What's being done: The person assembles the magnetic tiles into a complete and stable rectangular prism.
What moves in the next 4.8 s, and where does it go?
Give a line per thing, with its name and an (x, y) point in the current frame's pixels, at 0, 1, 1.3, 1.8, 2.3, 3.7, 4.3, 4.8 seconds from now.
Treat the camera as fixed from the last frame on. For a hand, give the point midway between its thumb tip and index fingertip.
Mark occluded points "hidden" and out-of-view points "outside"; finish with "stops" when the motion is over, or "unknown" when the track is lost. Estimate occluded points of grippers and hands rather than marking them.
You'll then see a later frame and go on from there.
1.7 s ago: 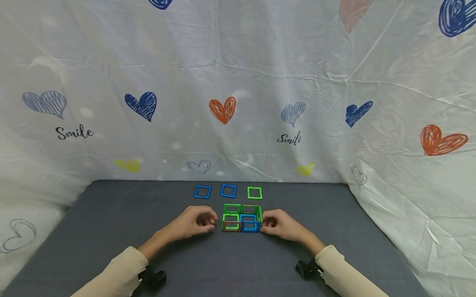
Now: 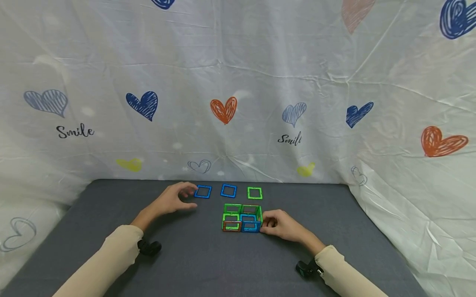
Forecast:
blue and orange square magnetic tile: (203, 191) (203, 192) (203, 191) (203, 192) (199, 195) (188, 207) (189, 208) (197, 211)
left hand: (195, 198) (200, 196) (198, 197) (198, 198) (193, 201) (180, 204) (182, 206) (191, 210)

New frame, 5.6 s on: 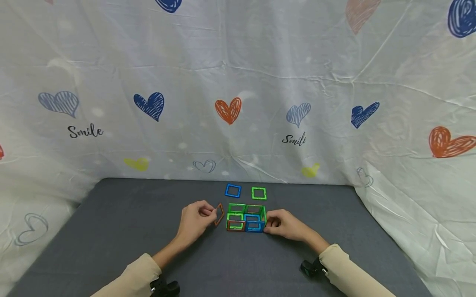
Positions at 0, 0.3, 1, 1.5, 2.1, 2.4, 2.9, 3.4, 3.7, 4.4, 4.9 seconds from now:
left hand: (214, 213) (216, 214) (220, 215) (222, 214) (226, 216) (226, 216) (226, 216) (226, 215) (226, 215) (224, 218) (223, 224)

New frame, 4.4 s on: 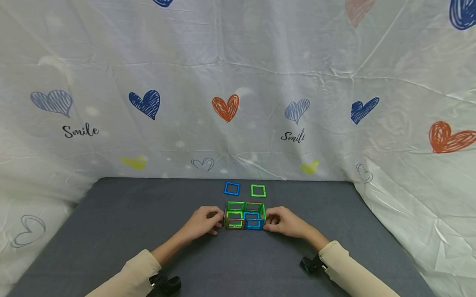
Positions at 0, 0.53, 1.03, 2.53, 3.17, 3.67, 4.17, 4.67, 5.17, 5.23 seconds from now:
green square magnetic tile: (258, 191) (258, 191) (258, 191) (258, 191) (260, 191) (261, 190) (261, 192) (260, 198) (259, 204) (258, 205)
right hand: (261, 228) (262, 226) (266, 204) (259, 195) (262, 197) (263, 197) (264, 200) (262, 206) (261, 213) (260, 214)

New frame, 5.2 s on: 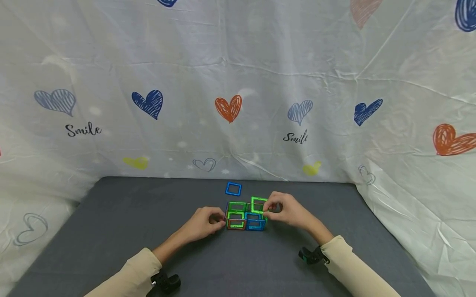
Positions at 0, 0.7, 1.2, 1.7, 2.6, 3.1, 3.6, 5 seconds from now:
blue square magnetic tile: (234, 189) (234, 189) (234, 189) (234, 189) (234, 189) (234, 189) (234, 189) (260, 184)
right hand: (262, 214) (258, 221) (259, 219) (264, 203) (257, 198) (244, 194) (235, 193) (262, 193)

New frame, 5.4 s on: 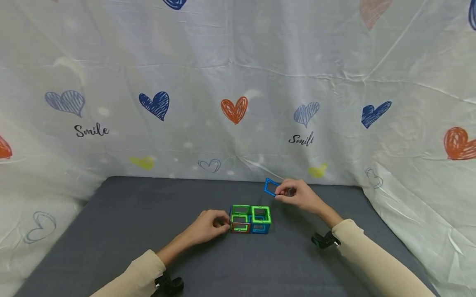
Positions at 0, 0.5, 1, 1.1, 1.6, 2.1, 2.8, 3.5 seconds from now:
blue square magnetic tile: (273, 187) (261, 200) (248, 206) (247, 207) (241, 211) stops
left hand: (229, 227) (229, 227) (229, 227) (229, 227) (229, 227) (229, 227) (228, 225) (232, 208)
right hand: (275, 197) (264, 210) (250, 216) (249, 217) (243, 221) (243, 223) (247, 214) (264, 214)

